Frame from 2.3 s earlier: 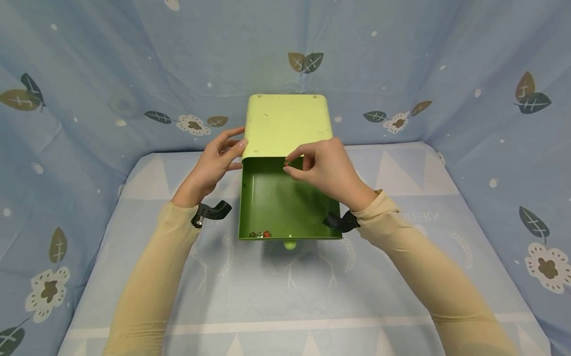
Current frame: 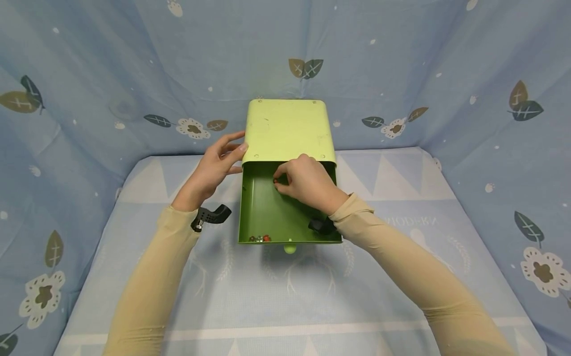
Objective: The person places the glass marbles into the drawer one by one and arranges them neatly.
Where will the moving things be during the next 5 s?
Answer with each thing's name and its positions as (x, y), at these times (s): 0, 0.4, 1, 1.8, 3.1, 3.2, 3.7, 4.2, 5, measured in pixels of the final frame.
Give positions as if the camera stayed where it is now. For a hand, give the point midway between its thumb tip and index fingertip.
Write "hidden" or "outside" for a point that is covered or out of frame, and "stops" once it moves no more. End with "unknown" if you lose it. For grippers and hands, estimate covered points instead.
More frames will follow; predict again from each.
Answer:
red-brown glass marble: (276, 181) (275, 181) (266, 237) stops
right hand: (273, 183) (273, 182) (273, 178) (281, 175) (343, 178) (347, 181) (360, 192) (365, 202) (365, 215)

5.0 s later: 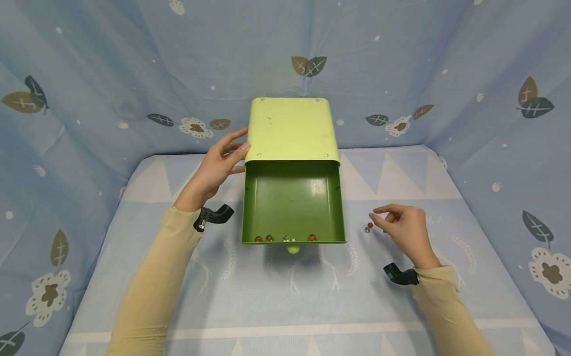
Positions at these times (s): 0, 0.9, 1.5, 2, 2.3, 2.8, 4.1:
right hand: (369, 215) (367, 227) (366, 230) (366, 231) (365, 231) (366, 231) (360, 228)

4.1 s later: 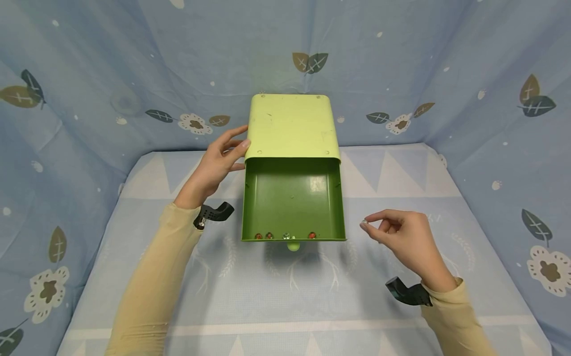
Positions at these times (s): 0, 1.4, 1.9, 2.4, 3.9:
blue-green glass marble: (364, 222) (365, 214) (353, 210) (339, 199) (295, 163)
right hand: (361, 226) (363, 219) (352, 215) (338, 205) (291, 167)

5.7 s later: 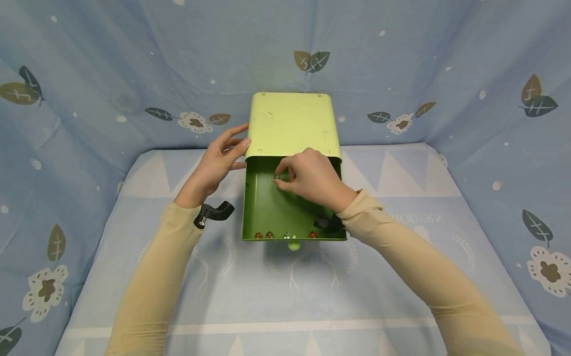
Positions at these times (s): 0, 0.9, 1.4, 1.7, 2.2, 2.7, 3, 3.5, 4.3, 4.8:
blue-green glass marble: (277, 177) (276, 179) (276, 178) (276, 178) (277, 178) (278, 235) stops
right hand: (274, 179) (273, 181) (273, 180) (274, 180) (274, 178) (277, 177) (288, 171) (320, 153) (353, 168) (362, 179)

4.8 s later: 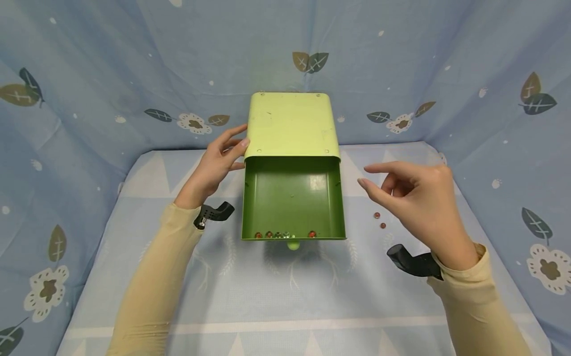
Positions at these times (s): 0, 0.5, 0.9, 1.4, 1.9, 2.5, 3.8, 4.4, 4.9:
right hand: (361, 178) (368, 195) (370, 200) (376, 205) (381, 210) (384, 217) (382, 224) stops

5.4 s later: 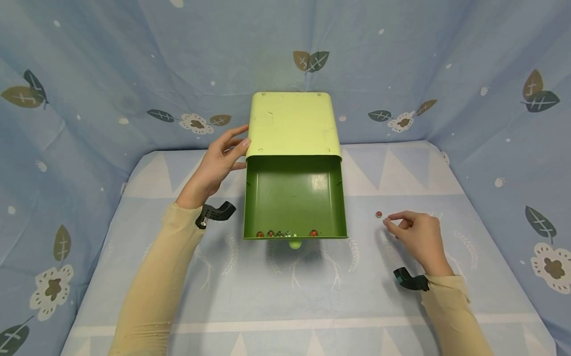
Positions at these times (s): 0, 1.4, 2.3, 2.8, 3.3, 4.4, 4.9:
red glass marble: (387, 219) (381, 217) (368, 217) (356, 214) (346, 207) (321, 187) (312, 176)
right hand: (385, 220) (377, 221) (366, 222) (354, 218) (342, 212) (319, 191) (309, 179)

